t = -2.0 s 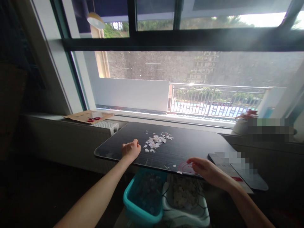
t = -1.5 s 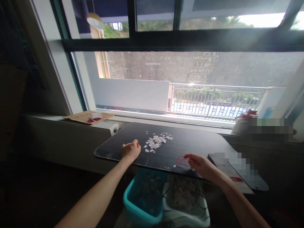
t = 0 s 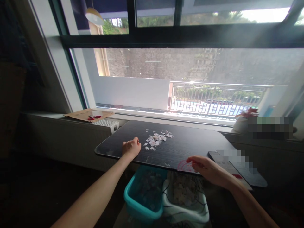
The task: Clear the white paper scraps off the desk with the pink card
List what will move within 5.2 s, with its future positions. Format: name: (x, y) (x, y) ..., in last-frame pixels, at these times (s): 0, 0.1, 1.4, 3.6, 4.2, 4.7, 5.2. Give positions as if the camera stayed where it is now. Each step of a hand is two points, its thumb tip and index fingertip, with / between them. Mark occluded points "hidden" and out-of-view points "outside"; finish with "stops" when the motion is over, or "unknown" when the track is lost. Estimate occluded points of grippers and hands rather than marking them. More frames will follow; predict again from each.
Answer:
pink translucent protractor card: (186, 167) (185, 168) (164, 148) (156, 144) (155, 147) (154, 156) (154, 158)
right hand: (192, 165)/(186, 164) (191, 164)/(185, 163) (170, 148)/(167, 148) (161, 145)/(158, 146) (161, 148)/(157, 148) (162, 154)/(159, 155) (162, 158)/(159, 160)

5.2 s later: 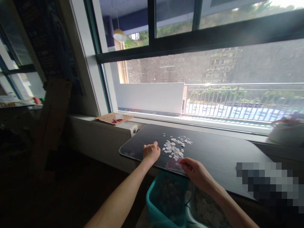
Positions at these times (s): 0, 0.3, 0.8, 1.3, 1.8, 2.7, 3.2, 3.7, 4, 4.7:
pink translucent protractor card: (174, 165) (177, 164) (189, 153) (189, 155) (188, 153) (191, 155) (191, 156) (192, 157) (191, 157) (190, 161)
left hand: (160, 148)/(157, 147) (160, 148)/(157, 147) (160, 148)/(157, 147) (160, 148)/(157, 147) (160, 148)/(157, 147) (153, 164)/(156, 161) (162, 153)/(164, 151) (162, 153)/(164, 153) (162, 153)/(163, 153) (155, 145)/(154, 144)
right hand: (183, 166)/(179, 167) (186, 164)/(182, 165) (195, 154)/(192, 154) (196, 155)/(193, 155) (196, 155)/(192, 155) (198, 157)/(195, 157) (198, 161)/(195, 157) (200, 161)/(197, 157) (199, 159)/(197, 158) (199, 161)/(195, 162)

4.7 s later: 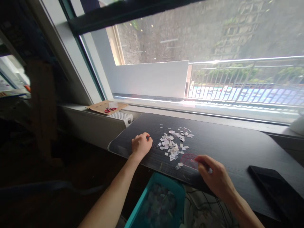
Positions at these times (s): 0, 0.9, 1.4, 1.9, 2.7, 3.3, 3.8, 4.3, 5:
pink translucent protractor card: (190, 160) (182, 162) (181, 170) (182, 167) (194, 159) (202, 171) (208, 184) (211, 184) (209, 180)
right hand: (200, 162)/(196, 161) (192, 165)/(188, 165) (193, 173)/(189, 172) (192, 172)/(187, 171) (203, 165)/(199, 162) (214, 176)/(208, 174) (223, 190)/(216, 189) (225, 192)/(218, 190) (222, 186)/(217, 187)

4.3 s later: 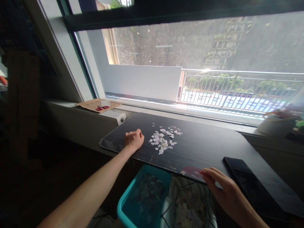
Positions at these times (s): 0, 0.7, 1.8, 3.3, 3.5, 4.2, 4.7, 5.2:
pink translucent protractor card: (192, 172) (191, 169) (180, 149) (180, 166) (185, 163) (173, 149) (174, 150) (182, 154)
right hand: (203, 177)/(198, 176) (201, 173)/(197, 175) (186, 150)/(184, 151) (190, 168)/(186, 169) (192, 171)/(189, 169) (181, 151)/(176, 150) (184, 152)/(180, 153) (190, 156)/(185, 156)

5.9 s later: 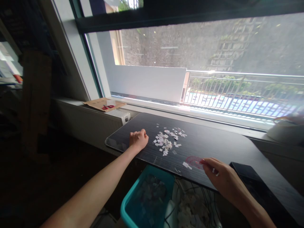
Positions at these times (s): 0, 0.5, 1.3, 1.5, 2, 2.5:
pink translucent protractor card: (194, 162) (199, 169) (199, 177) (195, 169) (175, 161) (172, 166)
right hand: (202, 163)/(198, 164) (209, 174)/(205, 174) (212, 186)/(206, 185) (205, 174)/(200, 173) (184, 163)/(179, 163) (181, 172)/(176, 173)

